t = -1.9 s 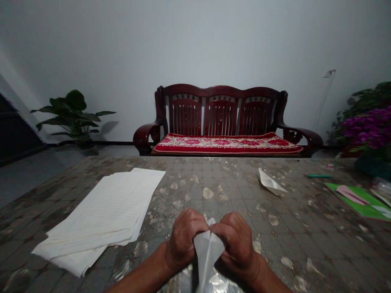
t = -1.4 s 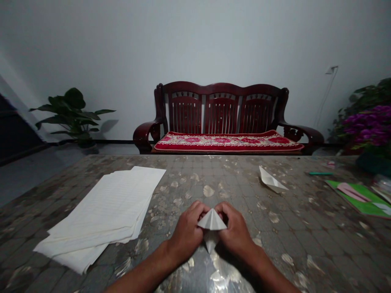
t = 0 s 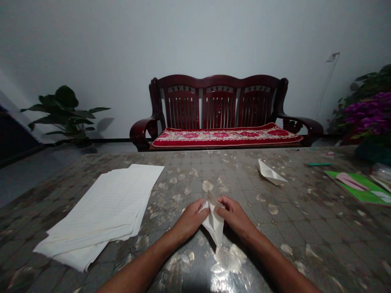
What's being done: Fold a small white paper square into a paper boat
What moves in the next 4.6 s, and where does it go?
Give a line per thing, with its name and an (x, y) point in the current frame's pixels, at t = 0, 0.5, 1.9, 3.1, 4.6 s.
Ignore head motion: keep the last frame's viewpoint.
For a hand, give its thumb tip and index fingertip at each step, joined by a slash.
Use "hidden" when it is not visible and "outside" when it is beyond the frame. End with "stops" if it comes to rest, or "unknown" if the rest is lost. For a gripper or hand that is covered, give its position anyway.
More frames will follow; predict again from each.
white folded paper boat: (213, 220) (213, 228) (216, 213) (210, 211) (214, 211)
left hand: (212, 208)/(214, 208) (212, 220)/(212, 224) (199, 218)/(203, 210) (193, 212)/(194, 215) (212, 213)/(205, 218)
right hand: (213, 210)/(214, 208) (216, 212)/(212, 191) (234, 214)/(228, 198) (218, 215)/(219, 208) (218, 210)/(223, 216)

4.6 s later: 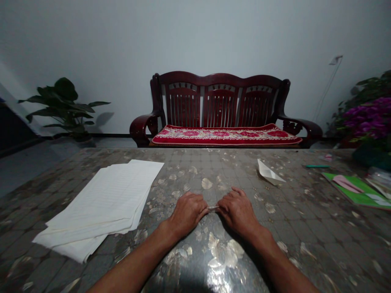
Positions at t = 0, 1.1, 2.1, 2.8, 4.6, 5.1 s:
left hand: (211, 210)/(203, 214) (201, 209)/(197, 213) (201, 207)/(199, 210) (207, 207)/(202, 210) (212, 218)/(213, 216) (211, 212)/(214, 209)
right hand: (217, 207)/(221, 213) (221, 207)/(223, 212) (228, 210)/(226, 212) (216, 208)/(220, 211) unknown

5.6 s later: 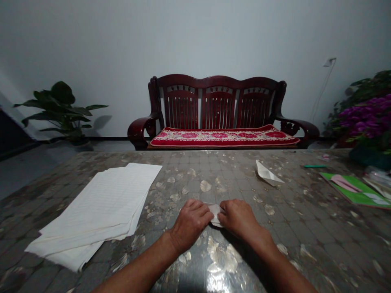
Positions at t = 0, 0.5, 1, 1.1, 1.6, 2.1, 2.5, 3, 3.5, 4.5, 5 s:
white folded paper boat: (215, 215) (215, 215) (210, 200) (208, 203) (196, 219) (194, 224) (195, 223) (202, 212) (207, 215) (218, 209) (220, 209)
left hand: (215, 219)/(210, 221) (214, 217)/(211, 219) (203, 206)/(198, 194) (205, 208)/(201, 197) (200, 207)/(194, 208) (206, 217)/(202, 215) (208, 218)/(201, 215) (207, 210)/(206, 209) (211, 210)/(214, 208) (213, 202)/(216, 201) (214, 198)/(216, 201)
right hand: (224, 214)/(223, 216) (222, 210)/(222, 214) (220, 203)/(219, 203) (219, 205)/(218, 205) (213, 221)/(211, 213) (208, 219)/(209, 214) (209, 216)/(211, 219) (209, 215)/(212, 216) (212, 204)/(211, 213) unknown

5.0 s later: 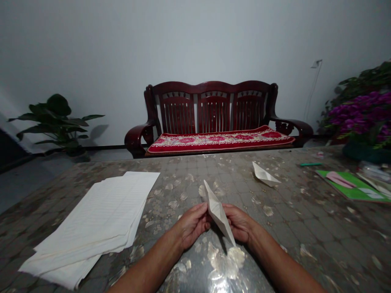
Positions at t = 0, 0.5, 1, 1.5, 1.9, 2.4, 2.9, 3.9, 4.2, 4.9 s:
white folded paper boat: (218, 213) (216, 213) (207, 222) (205, 216) (212, 213) (212, 219) (209, 215) (208, 215) (207, 217) (208, 219)
left hand: (212, 202)/(214, 206) (211, 202)/(212, 205) (215, 214)/(213, 213) (199, 198)/(199, 203) (203, 221)/(204, 218) (204, 228)/(202, 231) (200, 222)/(203, 225) (195, 216)/(195, 223) (196, 217)/(202, 210) (200, 216)/(196, 222)

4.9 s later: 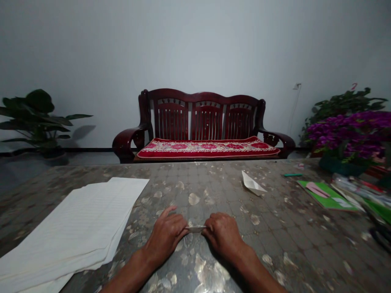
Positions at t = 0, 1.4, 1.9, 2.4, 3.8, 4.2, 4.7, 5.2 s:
white folded paper boat: (196, 229) (192, 226) (194, 228) (192, 241) (200, 226) (199, 227) (196, 229) (196, 224)
left hand: (189, 226)/(184, 233) (189, 224)/(185, 231) (188, 226)/(183, 231) (180, 223)/(188, 214) (188, 215)/(185, 207) (189, 221)/(185, 206) (187, 224)/(186, 206) (187, 220)/(184, 203)
right hand: (205, 231)/(208, 235) (202, 225)/(199, 226) (207, 233)/(205, 233) (192, 239)/(191, 228) (202, 212)/(196, 217) (203, 213)/(197, 213) (201, 219)/(197, 210) (201, 216)/(200, 206)

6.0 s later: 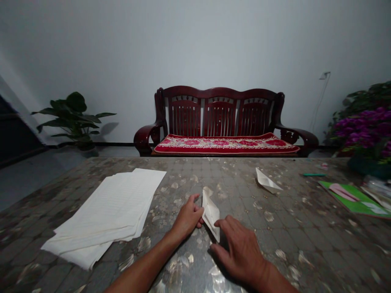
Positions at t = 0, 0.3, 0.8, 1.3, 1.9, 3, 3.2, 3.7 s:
white folded paper boat: (211, 213) (213, 208) (279, 169) (283, 182) (279, 179) stops
left hand: (204, 208)/(200, 195) (205, 204)/(199, 196) (205, 206)/(199, 198) (205, 209)/(201, 201) (205, 211)/(203, 204) (249, 197)/(261, 180) (260, 190)/(270, 176) (264, 190)/(266, 191)
right hand: (218, 243)/(216, 231) (228, 221)/(228, 227) (291, 184)/(289, 186) (294, 192)/(292, 193) (289, 193)/(286, 189) (289, 192)/(287, 190) (288, 192)/(285, 190) (286, 190)/(284, 190)

